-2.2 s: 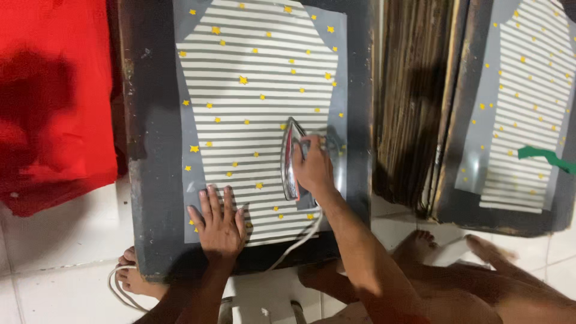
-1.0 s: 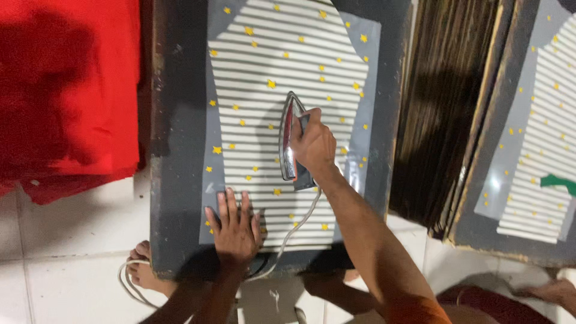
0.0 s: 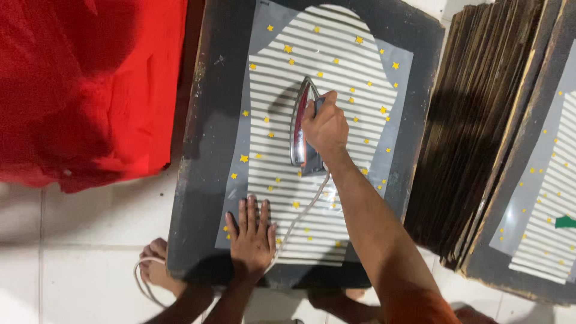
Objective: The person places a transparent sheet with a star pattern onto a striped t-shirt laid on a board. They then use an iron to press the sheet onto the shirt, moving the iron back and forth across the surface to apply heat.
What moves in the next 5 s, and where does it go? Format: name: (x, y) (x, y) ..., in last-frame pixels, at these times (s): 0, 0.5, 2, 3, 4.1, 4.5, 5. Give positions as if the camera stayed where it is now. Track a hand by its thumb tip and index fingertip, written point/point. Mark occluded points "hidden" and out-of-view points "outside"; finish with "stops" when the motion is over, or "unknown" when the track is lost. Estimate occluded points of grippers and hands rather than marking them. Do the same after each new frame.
chrome and red corded iron: (309, 128) (268, 146) (261, 99) (295, 78) (315, 59) (319, 58) (320, 57)
left hand: (274, 226)/(266, 202) (264, 228)/(254, 206) (248, 201)/(238, 176) (248, 200)/(237, 175) (247, 202)/(238, 176) (236, 199)/(226, 177) (269, 158)/(259, 128)
right hand: (312, 103)/(325, 103) (265, 130)/(277, 126) (258, 82)/(271, 77) (301, 54)/(315, 49) (330, 35)/(342, 37) (329, 31)/(335, 31) (327, 30)/(334, 25)

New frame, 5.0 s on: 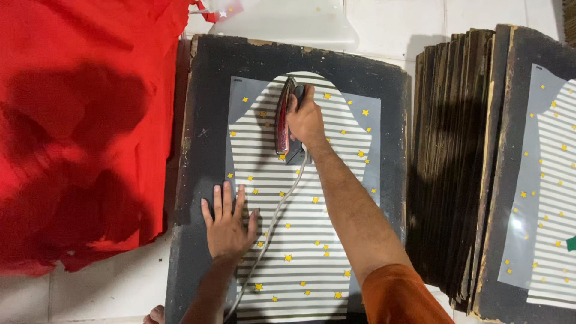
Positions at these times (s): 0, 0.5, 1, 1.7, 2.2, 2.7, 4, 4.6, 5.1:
chrome and red corded iron: (291, 121) (297, 153) (325, 123) (325, 123) (341, 149) (335, 124) (354, 156) (358, 180) (349, 161)
right hand: (292, 100)/(299, 94) (295, 136)/(301, 130) (333, 103)/(341, 102) (334, 100)/(341, 100) (351, 129)/(360, 124) (343, 106)/(352, 102) (362, 142)/(368, 139) (367, 166)/(369, 164) (355, 150)/(364, 146)

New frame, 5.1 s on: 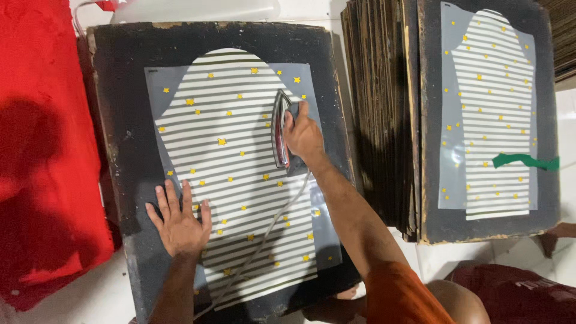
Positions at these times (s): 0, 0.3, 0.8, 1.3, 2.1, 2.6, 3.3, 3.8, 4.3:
chrome and red corded iron: (286, 132) (299, 160) (300, 189) (298, 153) (324, 161) (317, 154) (309, 147) (301, 154) (304, 229)
right hand: (289, 120)/(298, 114) (301, 151)/(309, 145) (299, 180)/(307, 170) (303, 138)/(315, 134) (309, 181)/(306, 168) unknown

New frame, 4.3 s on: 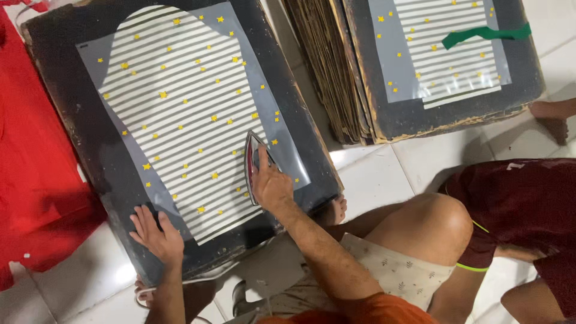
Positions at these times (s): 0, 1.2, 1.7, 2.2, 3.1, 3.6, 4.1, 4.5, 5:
chrome and red corded iron: (259, 168) (271, 176) (269, 185) (248, 172) (259, 185) (253, 178) (252, 136) (249, 132) (239, 134)
left hand: (162, 219)/(146, 210) (274, 188)/(264, 155) (275, 193)/(263, 162) (252, 177)/(230, 144) (181, 236)/(156, 230) (191, 230)/(161, 229) (187, 229)/(159, 227) stops
right hand: (254, 174)/(264, 149) (310, 173)/(328, 150) (313, 174)/(329, 149) (313, 175)/(329, 152) (259, 170)/(269, 149) (261, 161)/(262, 152) (257, 115)/(258, 105) (252, 117)/(252, 107) (240, 118)/(240, 111)

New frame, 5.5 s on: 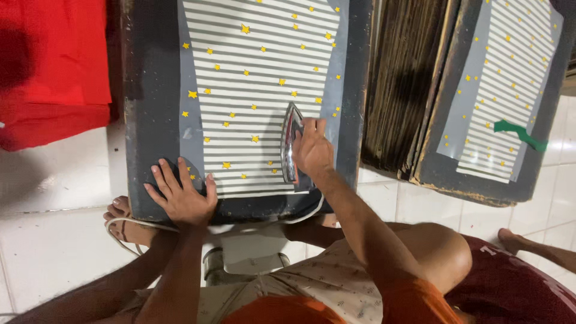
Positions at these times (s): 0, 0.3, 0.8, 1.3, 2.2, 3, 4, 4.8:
chrome and red corded iron: (296, 148) (300, 160) (265, 155) (251, 159) (226, 162) (221, 157) (229, 159) (289, 150)
left hand: (210, 178)/(181, 163) (209, 179)/(179, 164) (206, 179)/(180, 162) (201, 178)/(179, 162) (197, 181)/(188, 165) (203, 183)/(199, 167) stops
right hand: (298, 139)/(302, 130) (306, 153)/(308, 144) (264, 151)/(263, 140) (248, 158)/(247, 143) (220, 162)/(219, 151) (216, 153)/(226, 142) (224, 160)/(232, 147) (290, 142)/(299, 135)

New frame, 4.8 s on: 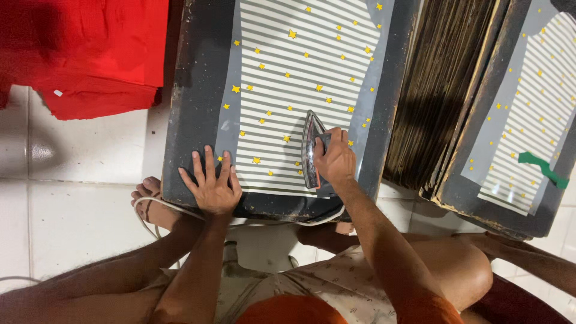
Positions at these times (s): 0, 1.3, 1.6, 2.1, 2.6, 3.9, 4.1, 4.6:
chrome and red corded iron: (317, 153) (265, 86) (272, 74) (256, 33) (288, 29) (342, 41) (353, 66) (343, 53)
left hand: (232, 170)/(229, 157) (233, 173)/(231, 155) (231, 172)/(231, 154) (246, 125)/(239, 97) (246, 127)/(237, 100) stops
right hand: (319, 145)/(329, 139) (264, 68)/(279, 63) (272, 55)/(292, 44) (247, 29)/(259, 9) (287, 6)/(299, 2) (351, 18)/(373, 13) (366, 48)/(390, 44) (350, 34)/(360, 33)

